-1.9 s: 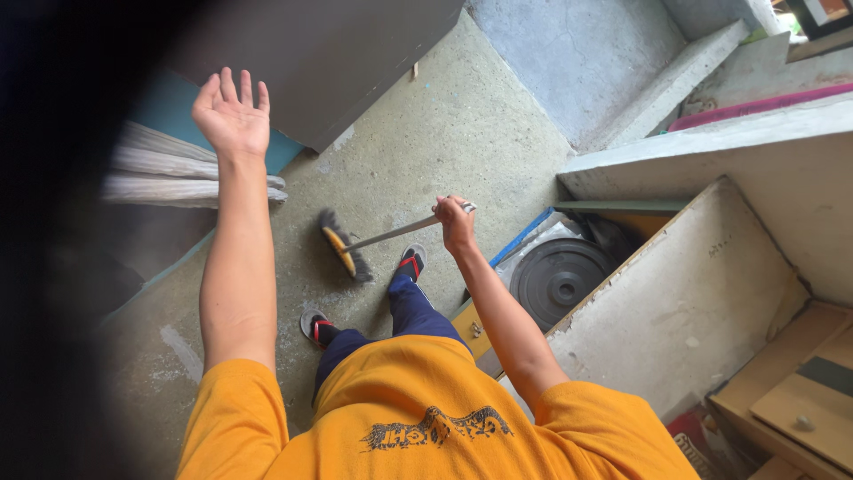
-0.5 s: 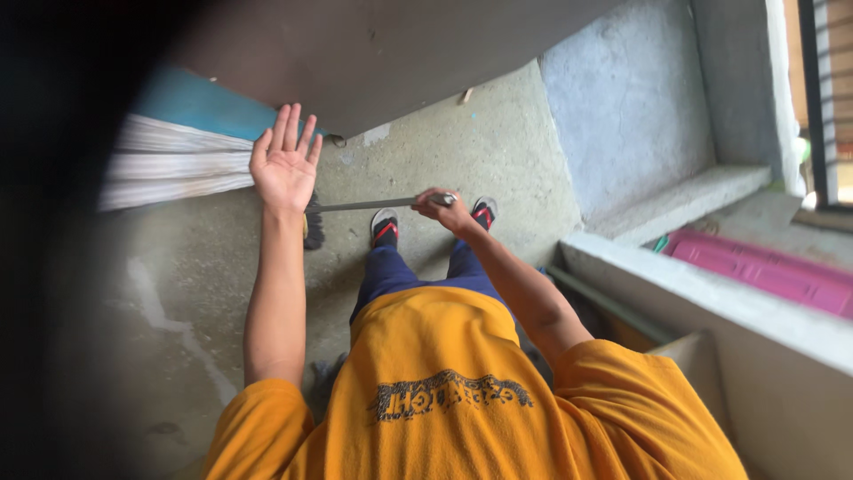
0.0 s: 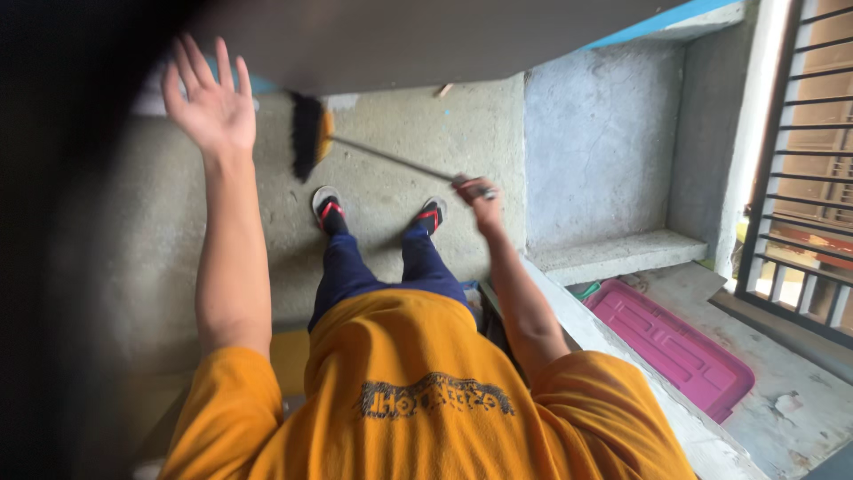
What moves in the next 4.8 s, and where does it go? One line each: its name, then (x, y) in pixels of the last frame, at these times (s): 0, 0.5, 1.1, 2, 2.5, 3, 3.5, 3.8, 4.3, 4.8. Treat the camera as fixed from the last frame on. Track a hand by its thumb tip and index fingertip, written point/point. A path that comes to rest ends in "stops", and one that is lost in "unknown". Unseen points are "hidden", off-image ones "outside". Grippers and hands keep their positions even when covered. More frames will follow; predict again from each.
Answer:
broom with yellow head and grey handle: (333, 139) (401, 146) (271, 181) (497, 124) (379, 182) (362, 165) (459, 139) (574, 139) (492, 169) (271, 213)
dark grey-brown door: (380, 37) (385, 56) (350, 56) (390, 47) (390, 47) (430, 55) (483, 43) (487, 47) (353, 47) (353, 47)
small wooden stick scrap: (444, 89) (444, 89) (444, 89) (444, 89) (444, 89) (444, 89) (444, 89) (602, 117) (611, 168) (611, 168)
left hand: (172, 72)/(178, 36) (200, 78)/(202, 50) (216, 79)/(200, 45) (509, 189)/(492, 162) (424, 201)/(405, 178) (359, 93)/(319, 66) (358, 55)/(310, 43) (399, 66)/(362, 46) (461, 225)/(453, 185) (347, 224)/(321, 203)
right hand: (464, 185)/(462, 183) (500, 189)/(495, 190) (416, 184)/(413, 182) (506, 197)/(509, 190) (440, 208)/(433, 199) (463, 193)/(462, 192) (583, 201)/(589, 202) (626, 214)/(631, 219) (528, 220)/(527, 220) (355, 223)/(356, 227)

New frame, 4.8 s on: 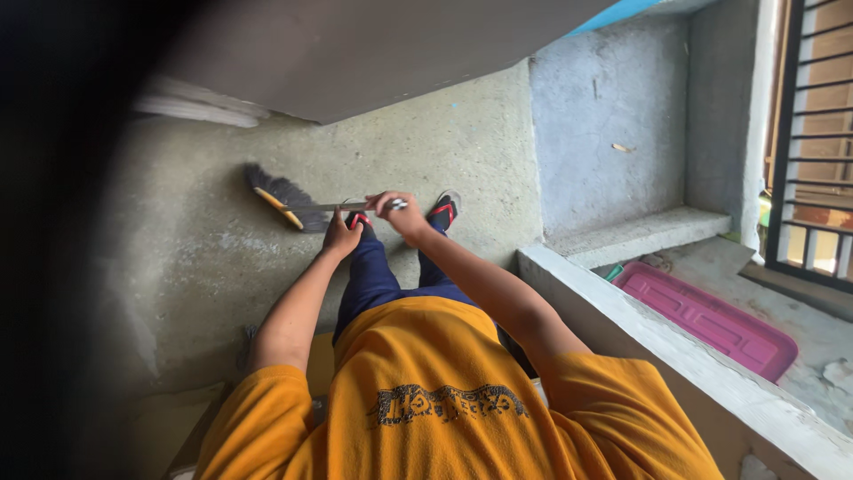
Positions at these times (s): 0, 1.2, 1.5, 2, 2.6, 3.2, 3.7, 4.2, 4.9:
broom with yellow head and grey handle: (292, 208) (591, 111) (563, 121) (402, 96) (490, 97) (572, 139) (446, 131) (559, 106) (604, 150)
dark grey-brown door: (346, 51) (367, 27) (352, 8) outside outside (419, 7) (511, 11) stops
left hand: (366, 216)/(339, 198) (367, 68)/(320, 77) (375, 57)/(334, 57) (368, 77)/(322, 50) (393, 99)/(370, 52) (423, 67)/(395, 43) (482, 178)/(466, 142) (577, 147)/(572, 145) (545, 185)/(529, 157)
right hand: (377, 210)/(378, 213) (634, 181)/(636, 178) (591, 185)/(588, 182) (530, 169)/(538, 165) (615, 179)/(620, 179) (637, 219)/(646, 220) (572, 151)/(575, 148) (631, 143)/(637, 137) (641, 172)/(643, 166)

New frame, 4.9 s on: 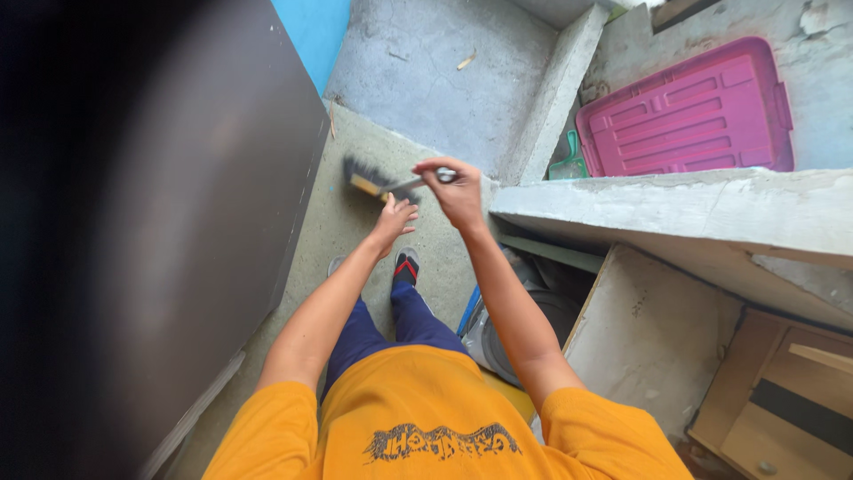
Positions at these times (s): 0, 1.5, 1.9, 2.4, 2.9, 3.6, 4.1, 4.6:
broom with yellow head and grey handle: (382, 189) (420, 262) (410, 386) outside outside outside outside (449, 475)
left hand: (413, 207)/(387, 195) (428, 198)/(418, 218) (444, 284)/(424, 299) (439, 444)/(414, 435) outside outside (437, 450)/(419, 445) outside
right hand: (424, 168)/(420, 164) (403, 253)/(437, 225) (392, 307)/(390, 312) (362, 416)/(355, 417) outside outside (411, 414)/(421, 421) (420, 419)/(425, 417)

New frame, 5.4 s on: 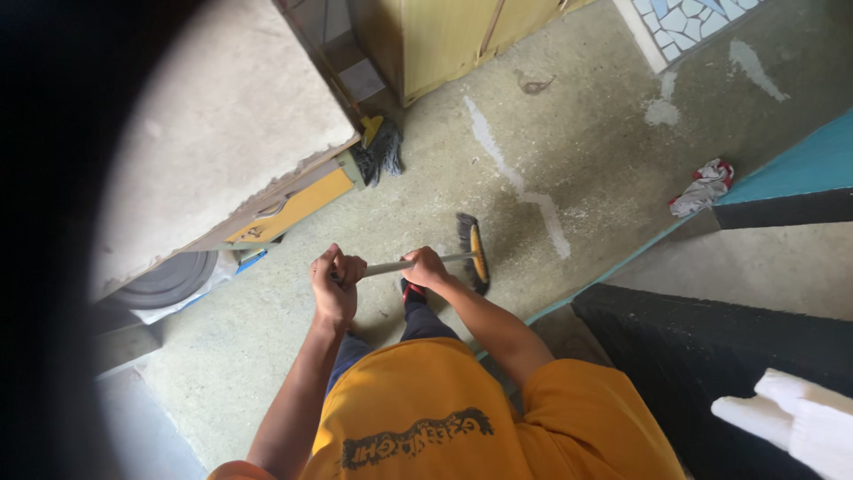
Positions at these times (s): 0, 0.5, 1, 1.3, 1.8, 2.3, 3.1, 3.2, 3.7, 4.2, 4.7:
broom with yellow head and grey handle: (471, 255) (464, 257) (480, 266) (522, 250) (624, 216) (520, 243) (466, 296) (469, 292) (554, 247) (632, 177) (630, 159)
left hand: (330, 249)/(335, 279) (313, 259)/(320, 290) (261, 292)/(274, 320) (343, 254)/(353, 280) (478, 218)/(485, 218) (446, 249)/(459, 267) (452, 350)/(475, 357) (452, 347)/(474, 352) (524, 260)/(536, 269) (583, 206)/(581, 206) (603, 234)/(588, 230)
right hand: (400, 262)/(405, 266) (391, 271)/(401, 271) (380, 295)/(394, 292) (426, 272)/(438, 269) (533, 232)/(540, 234) (477, 267)/(478, 256) (471, 327)/(463, 319) (472, 326)/(462, 318) (522, 268)/(506, 262) (574, 209)/(566, 201) (580, 207)/(570, 194)

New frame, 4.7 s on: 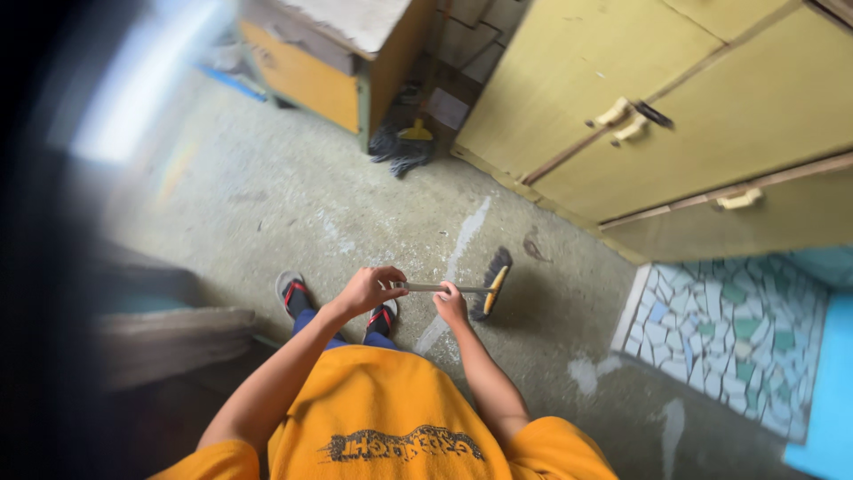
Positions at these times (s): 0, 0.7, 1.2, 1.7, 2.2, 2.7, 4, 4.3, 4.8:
broom with yellow head and grey handle: (489, 289) (352, 242) (392, 247) (469, 299) (578, 350) (535, 347) (478, 310) (449, 299) (461, 294)
left hand: (406, 291)/(403, 280) (288, 229)/(282, 225) (379, 251)/(382, 234) (399, 285)/(390, 275) (439, 319)/(448, 309) (424, 313)/(444, 308) (425, 280)/(419, 279) (391, 264)/(389, 274) (427, 294)/(423, 297)
right hand: (431, 288)/(438, 275) (319, 259)/(322, 233) (353, 268)/(353, 249) (413, 288)/(417, 269) (481, 325)/(493, 310) (487, 338)/(487, 330) (422, 309)/(451, 283) (398, 303)/(417, 270) (416, 301)/(422, 296)

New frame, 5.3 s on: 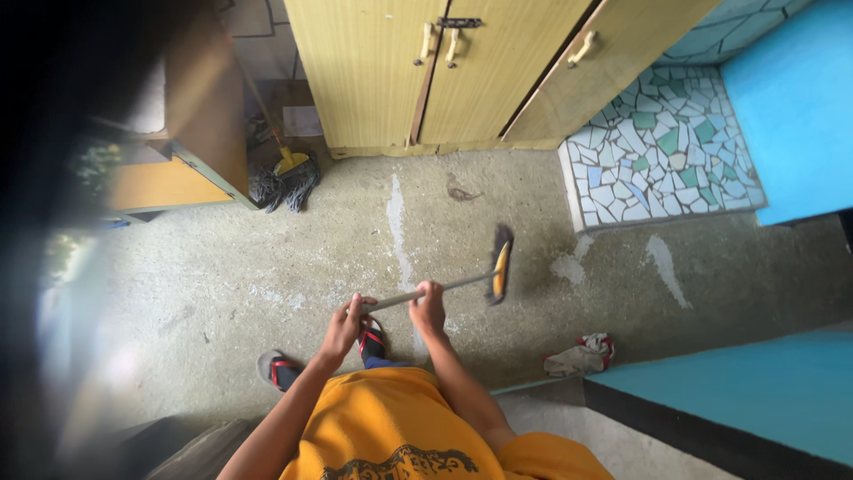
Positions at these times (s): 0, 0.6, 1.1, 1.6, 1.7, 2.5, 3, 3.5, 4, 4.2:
broom with yellow head and grey handle: (493, 273) (461, 265) (407, 280) (363, 294) (361, 294) (360, 300) (323, 310) (309, 316) (269, 320) (271, 320)
left hand: (358, 298)/(375, 307) (358, 309)/(365, 308) (324, 307)/(326, 297) (278, 318)/(280, 297) (279, 316)/(278, 291) (272, 338)/(277, 320) (242, 312)/(251, 304) (249, 322)/(251, 317) (211, 325)/(216, 312) (226, 320)/(233, 320)
right hand: (409, 288)/(418, 284) (427, 301)/(420, 302) (360, 304)/(368, 279) (318, 322)/(322, 288) (324, 322)/(331, 290) (326, 331)/(341, 304) (322, 326)/(336, 299) (308, 320)/(307, 289) (256, 326)/(262, 301) (261, 333)/(257, 307)

